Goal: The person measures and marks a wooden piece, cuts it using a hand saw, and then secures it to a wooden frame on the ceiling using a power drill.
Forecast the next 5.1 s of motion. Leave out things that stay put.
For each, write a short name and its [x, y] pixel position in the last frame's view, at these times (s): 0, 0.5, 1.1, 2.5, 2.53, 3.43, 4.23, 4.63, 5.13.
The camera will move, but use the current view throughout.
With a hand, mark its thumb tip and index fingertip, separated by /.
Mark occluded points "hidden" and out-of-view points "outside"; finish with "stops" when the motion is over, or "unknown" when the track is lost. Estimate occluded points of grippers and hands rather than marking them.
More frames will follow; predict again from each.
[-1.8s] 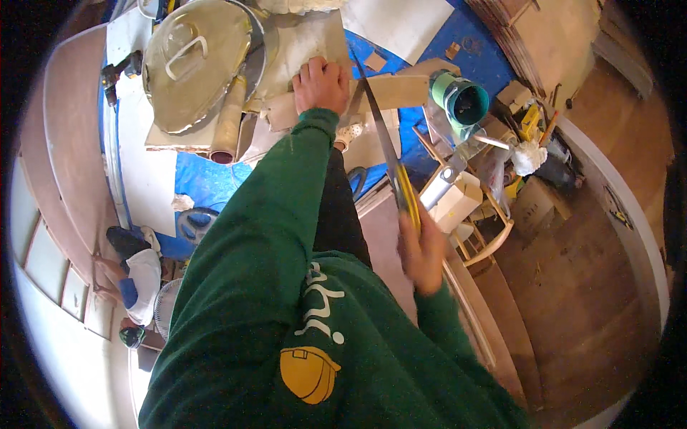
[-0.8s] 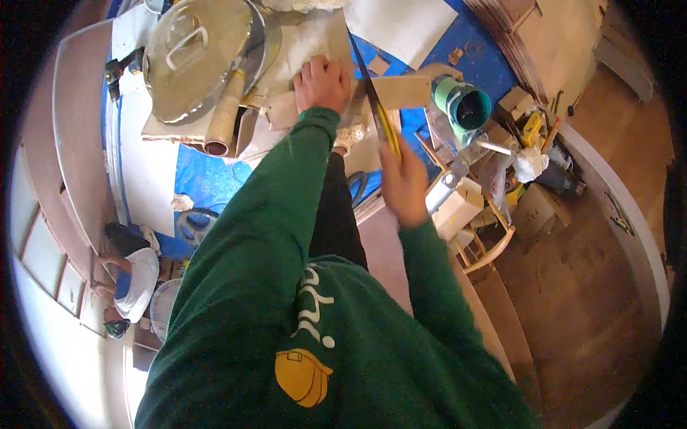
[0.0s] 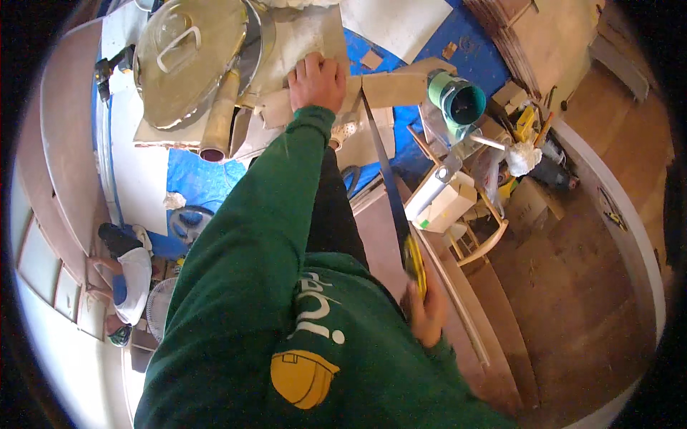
hand saw with yellow handle: [397, 209] [399, 215] [397, 206] [372, 115] [368, 115] [396, 243] [402, 209] [378, 204] [365, 189]
small plywood block: [395, 89] [395, 89] [395, 89] [395, 89] [395, 89] [395, 89] [395, 89] [395, 89] [423, 69]
left hand: [343, 69]/[331, 68] [340, 69]/[330, 69] [340, 68]/[331, 68] [341, 71]/[331, 69] [341, 68]/[331, 67] [323, 106]/[319, 71] [377, 117]/[380, 92] [365, 77]/[367, 49] [375, 63]/[369, 49]
right hand: [408, 258]/[417, 231] [412, 281]/[419, 254] [415, 266]/[416, 243] [376, 145]/[378, 136] [376, 146]/[378, 137] [398, 266]/[399, 254] [400, 264]/[407, 247] [369, 262]/[378, 245] [367, 245]/[369, 231]

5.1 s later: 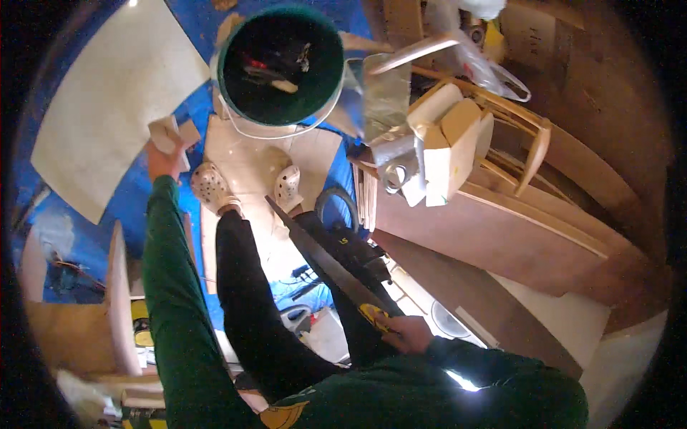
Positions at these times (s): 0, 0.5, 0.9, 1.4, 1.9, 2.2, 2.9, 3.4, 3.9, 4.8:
hand saw with yellow handle: [335, 270] [457, 215] [456, 177] [441, 117] hidden hidden hidden hidden hidden hidden
small plywood block: [166, 139] [151, 259] [236, 377] [319, 405] [325, 427] [304, 390] [327, 396] [360, 381] outside outside
left hand: [180, 140]/[162, 138] [158, 230]/[144, 224] [226, 345]/[184, 329] [302, 384]/[248, 374] [318, 392]/[288, 382] [295, 375]/[288, 371] [317, 381]/[311, 378] [348, 374]/[347, 369] [353, 420]/[353, 419] [318, 421]/[317, 419]
right hand: [386, 336]/[377, 316] [455, 322]/[461, 315] [461, 235]/[459, 224] [452, 179]/[454, 157] [423, 205]/[414, 186] [403, 242]/[390, 220] [312, 398]/[294, 390] [213, 415]/[209, 413] [175, 384]/[165, 382] [161, 386]/[153, 379]

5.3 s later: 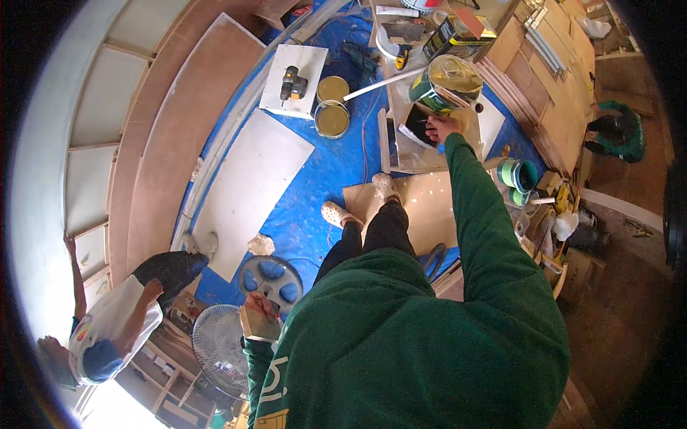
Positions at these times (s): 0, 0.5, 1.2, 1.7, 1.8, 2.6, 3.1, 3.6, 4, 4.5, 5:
small plywood block: [259, 324] [271, 327] [278, 323] [274, 321] [274, 321] [282, 326] [280, 324] [280, 324] [279, 318] [279, 312] [273, 305]
left hand: [257, 297]/[262, 295] [263, 299]/[273, 299] [266, 296]/[281, 298] [264, 297]/[282, 298] [267, 293]/[284, 295] [270, 296]/[289, 295] [269, 294]/[289, 296] [269, 293]/[289, 293] [269, 286]/[288, 287] [268, 281]/[287, 281] [270, 274]/[288, 274]
right hand: [428, 116]/[428, 120] [419, 113]/[421, 115] [433, 111]/[432, 117] [443, 117]/[437, 121] [438, 114]/[433, 117] [421, 133]/[424, 128] [422, 127]/[423, 130] [418, 127]/[423, 126] [430, 123]/[431, 125] [446, 117]/[431, 112] [445, 114]/[424, 107]

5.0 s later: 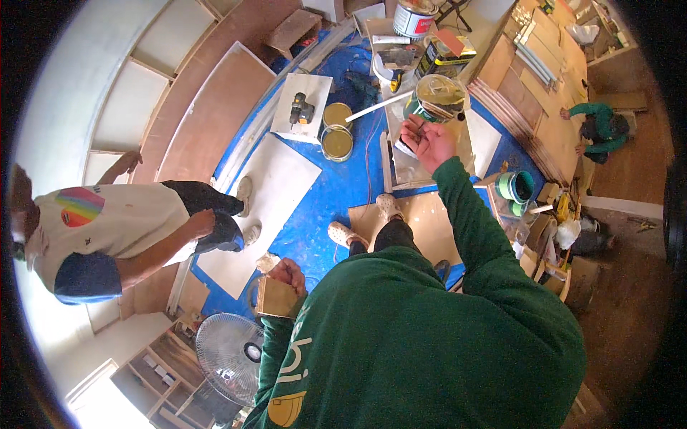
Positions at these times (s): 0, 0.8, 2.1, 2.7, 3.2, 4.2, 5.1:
small plywood block: [276, 298] [298, 310] [238, 287] [227, 213] [206, 219] [183, 192] [181, 143]
black and yellow cordless drill: [302, 109] [302, 109] [302, 109] [302, 109] [302, 109] [304, 117] outside
left hand: [274, 268]/[292, 269] [290, 271]/[309, 268] [245, 262]/[246, 243] [217, 212]/[233, 213] [207, 226]/[209, 236] [185, 200]/[182, 211] [180, 143]/[181, 154]
right hand: [429, 122]/[411, 118] [418, 141]/[422, 141] [238, 294]/[204, 279] [217, 194]/[224, 192] [301, 121]/[311, 118] [306, 120]/[306, 122] [227, 15]/[232, 7]

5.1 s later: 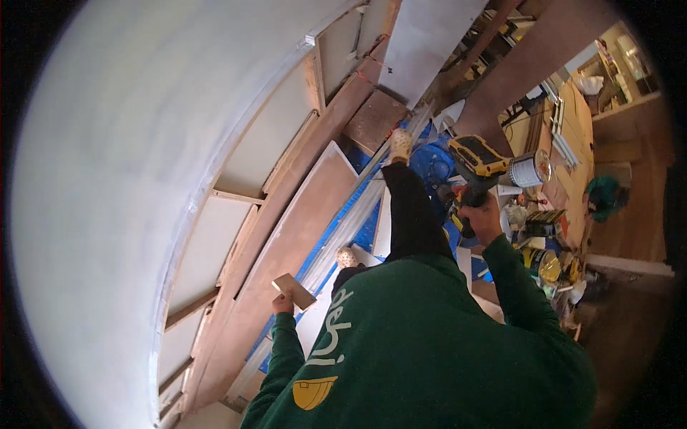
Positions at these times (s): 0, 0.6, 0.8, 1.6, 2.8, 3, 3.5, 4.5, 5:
small plywood block: [294, 291] [363, 162] [372, 146] [365, 121] stops
black and yellow cordless drill: [473, 184] [443, 124] [435, 130] [423, 162] [411, 93] [411, 95] [409, 94] [391, 98] [391, 96]
small black screw: hidden hidden hidden hidden [367, 106] [367, 107] [365, 104] [346, 97] [347, 97]
left hand: [290, 288]/[289, 297] [363, 171]/[355, 179] [368, 157]/[360, 162] [367, 139]/[368, 138] [360, 110]/[362, 114] [362, 112]/[363, 117] [358, 107]/[360, 113] [343, 102]/[348, 107] [338, 104]/[348, 105]
right hand: [461, 211]/[460, 193] [442, 137]/[441, 134] [431, 145]/[431, 142] [422, 173]/[422, 170] [412, 107]/[409, 101] [412, 109]/[409, 101] [410, 108]/[406, 100] [385, 105]/[385, 101] [385, 104]/[385, 100]

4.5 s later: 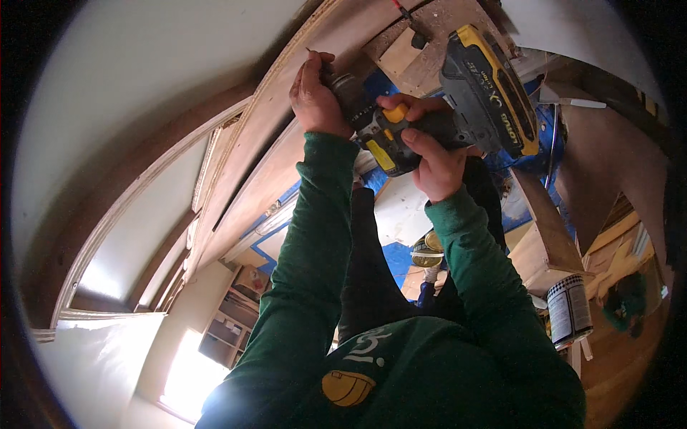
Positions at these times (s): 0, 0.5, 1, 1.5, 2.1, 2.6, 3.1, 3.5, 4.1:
small plywood block: [400, 53] [400, 53] [400, 53] [400, 53] [400, 53] [418, 44] [400, 72] [272, 30] [286, 21]
black and yellow cordless drill: [432, 127] [433, 121] [432, 120] [429, 116] [478, 167] [480, 178] [476, 183] [455, 200] [441, 126]
left hand: [309, 57]/[330, 61] [292, 66]/[330, 57] [316, 106]/[362, 90] [313, 102]/[356, 85] [386, 84]/[386, 85] [418, 55]/[407, 38] [400, 79]/[397, 67] [262, 57]/[250, 46] [277, 46]/[271, 27]
right hand: [405, 135]/[413, 115] [405, 128]/[414, 111] [406, 128]/[414, 110] [405, 123]/[410, 103] [472, 174]/[475, 163] [472, 181]/[475, 172] [469, 187]/[472, 181] [451, 205]/[456, 196] [429, 140]/[433, 116]

